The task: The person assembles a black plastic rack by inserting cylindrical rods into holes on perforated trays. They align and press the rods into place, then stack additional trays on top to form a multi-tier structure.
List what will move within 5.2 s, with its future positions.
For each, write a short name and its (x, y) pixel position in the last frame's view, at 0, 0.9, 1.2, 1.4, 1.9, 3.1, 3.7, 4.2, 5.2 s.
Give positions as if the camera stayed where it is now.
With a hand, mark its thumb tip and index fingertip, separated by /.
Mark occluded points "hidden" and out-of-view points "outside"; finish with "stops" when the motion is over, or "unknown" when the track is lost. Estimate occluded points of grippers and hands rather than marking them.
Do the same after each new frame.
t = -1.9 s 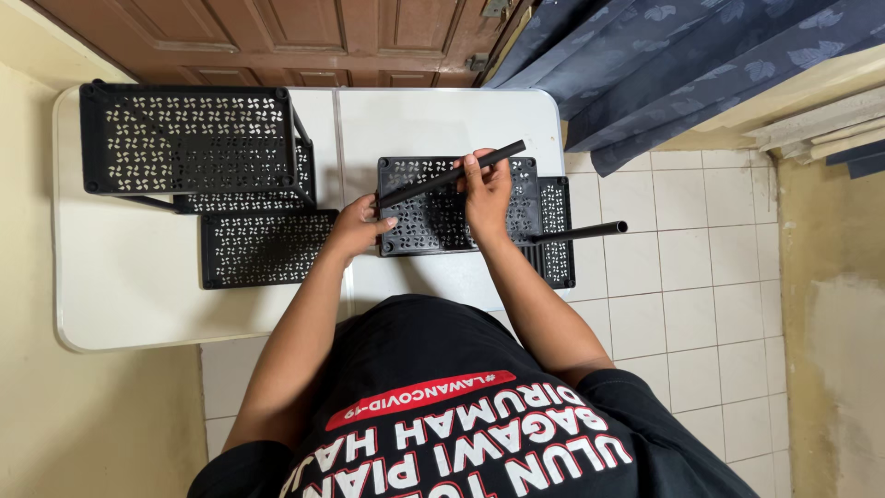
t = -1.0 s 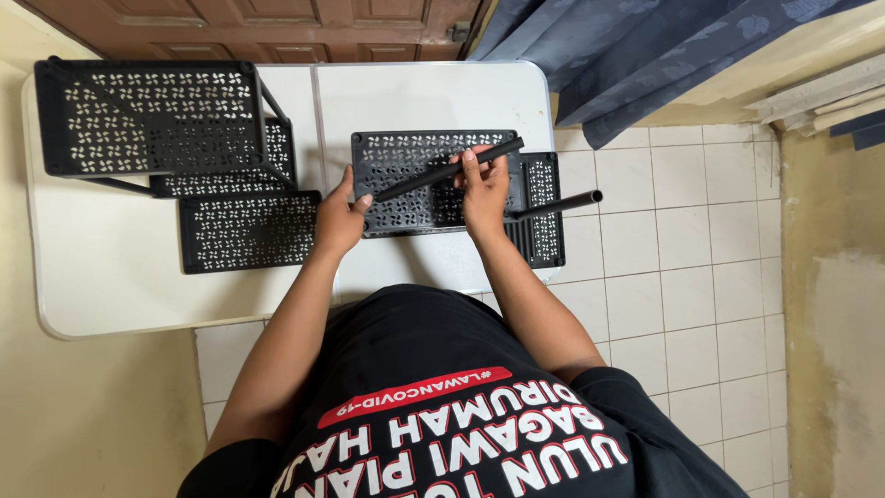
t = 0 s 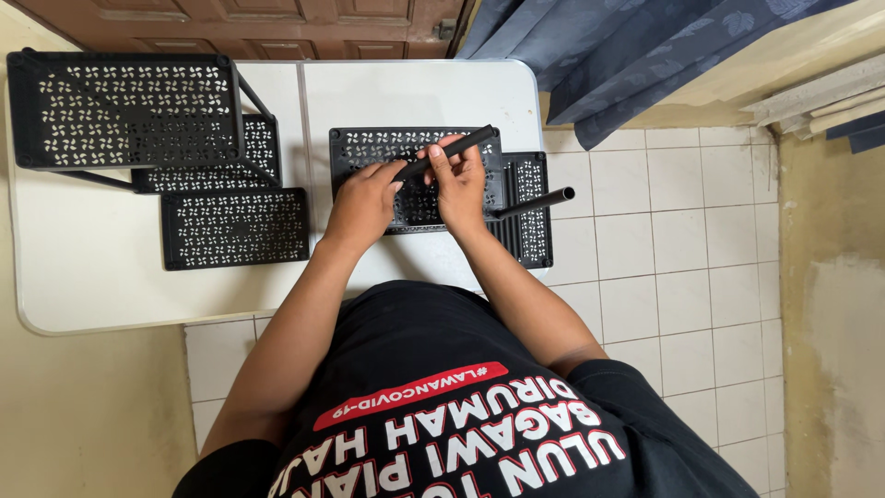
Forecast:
black plastic rod: (429, 160) (371, 168) (367, 164) (378, 139) (362, 140) (319, 148) (310, 109) (310, 91) (312, 91)
black perforated tray rack: (415, 178) (415, 178) (415, 178) (415, 178) (415, 178) (379, 165) (378, 163) (382, 166) (393, 170)
left hand: (399, 184)/(402, 164) (362, 175)/(378, 162) (369, 173)/(373, 157) (310, 165)/(301, 146) (293, 190)/(288, 175) (315, 156)/(313, 139) (317, 122)/(316, 108) (316, 122)/(310, 110) (332, 132)/(315, 108)
right hand: (434, 146)/(437, 144) (423, 208)/(414, 200) (418, 205)/(409, 194) (427, 194)/(416, 189) (392, 195)/(389, 194) (292, 149)/(299, 146) (280, 95)/(291, 95) (278, 61)/(294, 65) (276, 56)/(296, 65)

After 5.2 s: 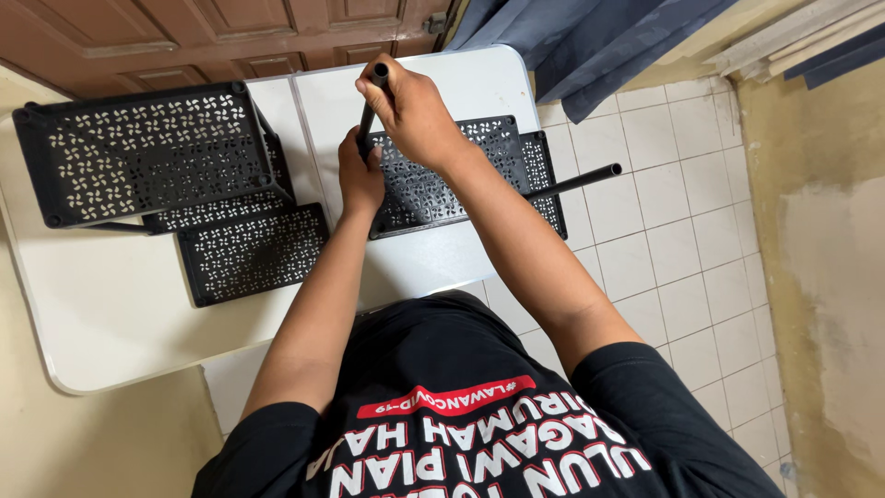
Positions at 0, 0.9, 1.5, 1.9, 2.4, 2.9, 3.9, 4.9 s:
left hand: (377, 147)/(356, 126) (376, 150)/(359, 133) (378, 151)/(357, 130) (377, 150)/(352, 136) (377, 152)/(361, 152) stops
right hand: (359, 83)/(373, 89) (353, 80)/(368, 81) (349, 77)/(369, 79) (350, 77)/(367, 82) (350, 74)/(368, 81) (351, 68)/(362, 75) stops

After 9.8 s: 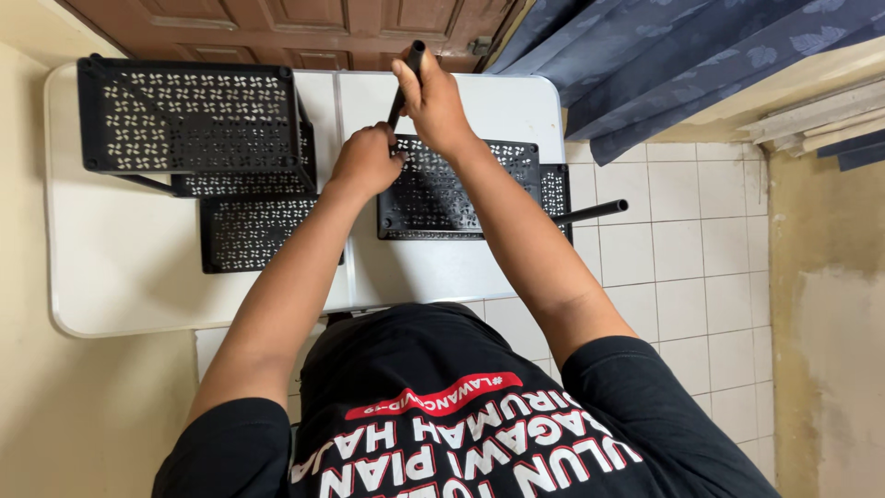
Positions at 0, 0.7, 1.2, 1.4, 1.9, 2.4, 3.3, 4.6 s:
black plastic rod: (402, 91) (371, 84) (370, 92) (364, 81) (362, 81) (373, 77) (354, 74) (369, 79)
black perforated tray rack: (459, 187) (438, 185) (438, 185) (438, 185) (446, 153) (460, 150) (453, 155) (451, 152)
black plastic rod: (585, 213) (585, 213) (585, 213) (585, 213) (585, 213) (583, 139) (553, 172) (556, 179)
left hand: (402, 156)/(390, 143) (398, 60)/(393, 19) (392, 38)/(396, 31) (378, 33)/(383, 25) (370, 42)/(371, 28) (383, 72)/(378, 69) (370, 119)/(367, 106) (396, 198)/(364, 152)
right hand: (394, 65)/(400, 67) (370, 63)/(373, 54) (370, 69)/(376, 53) (414, 114)/(425, 87) (495, 169)/(506, 160) (573, 127)/(566, 132) (542, 159)/(538, 177) (542, 165)/(539, 180)

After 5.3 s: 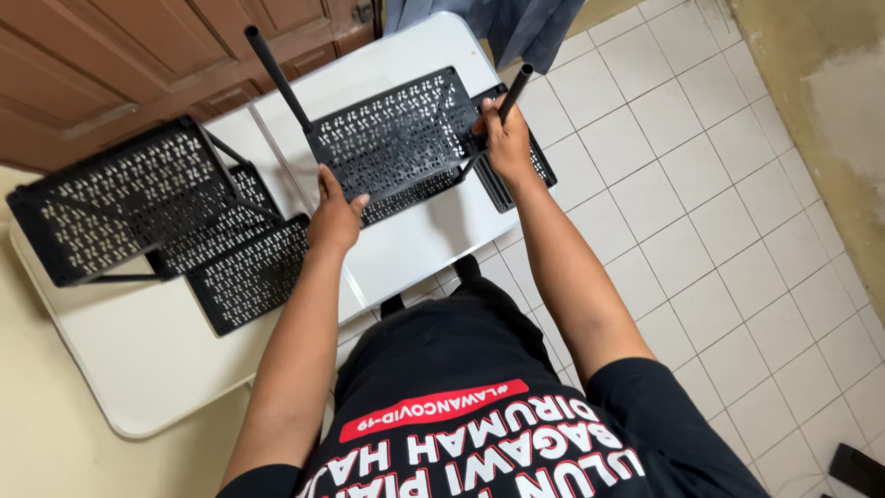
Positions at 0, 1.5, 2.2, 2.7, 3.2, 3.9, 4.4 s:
left hand: (362, 198)/(317, 168) (354, 206)/(339, 179) (357, 198)/(331, 179) (370, 202)/(340, 181) (376, 215)/(343, 183) (371, 215)/(342, 184) (362, 205)/(347, 185)
right hand: (486, 101)/(488, 115) (476, 120)/(488, 138) (480, 113)/(487, 129) (488, 84)/(487, 99) (480, 85)/(492, 110) (481, 86)/(488, 111) (486, 76)/(491, 103)

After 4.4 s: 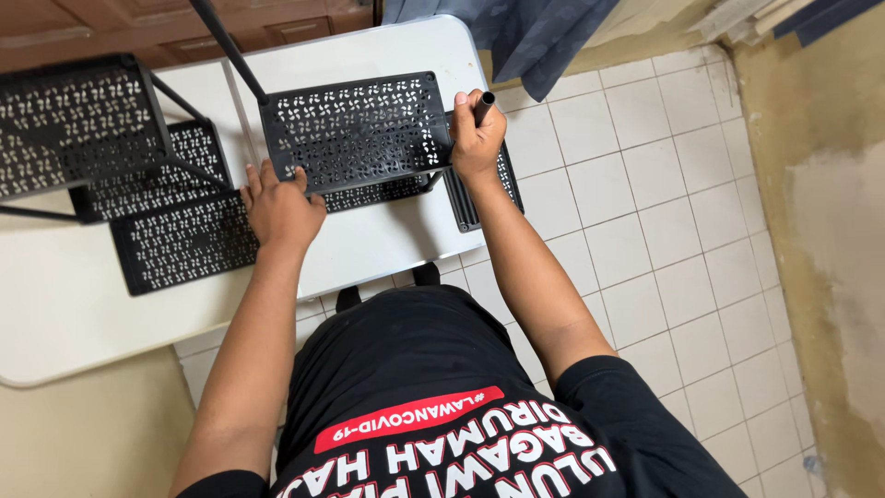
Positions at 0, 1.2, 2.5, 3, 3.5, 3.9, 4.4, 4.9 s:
left hand: (313, 197)/(303, 172) (337, 184)/(314, 148) (332, 174)/(305, 143) (329, 173)/(304, 141) stops
right hand: (461, 95)/(463, 123) (468, 96)/(465, 123) (449, 100)/(454, 129) (452, 101)/(455, 130) (451, 101)/(455, 130) (451, 104)/(456, 133) (444, 112)/(449, 137) (445, 110)/(448, 134)

